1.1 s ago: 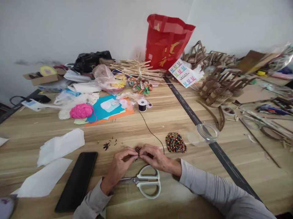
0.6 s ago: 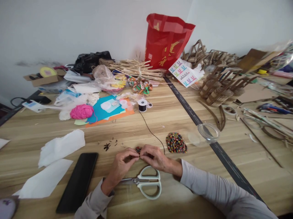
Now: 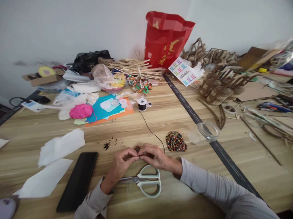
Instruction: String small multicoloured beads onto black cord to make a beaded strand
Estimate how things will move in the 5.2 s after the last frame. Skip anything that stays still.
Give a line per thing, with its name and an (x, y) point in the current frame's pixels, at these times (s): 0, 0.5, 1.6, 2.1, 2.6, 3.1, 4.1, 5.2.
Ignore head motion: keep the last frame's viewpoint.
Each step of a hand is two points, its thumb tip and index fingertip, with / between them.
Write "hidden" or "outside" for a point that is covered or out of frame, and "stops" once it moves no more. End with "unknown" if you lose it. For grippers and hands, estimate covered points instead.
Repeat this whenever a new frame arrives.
right hand: (140, 158)/(139, 158) (144, 160)/(142, 159) (139, 158)/(140, 158) (140, 155)/(142, 155) (142, 151)/(143, 151) (141, 154)/(143, 154) (141, 159)/(142, 160) (141, 159)/(142, 160)

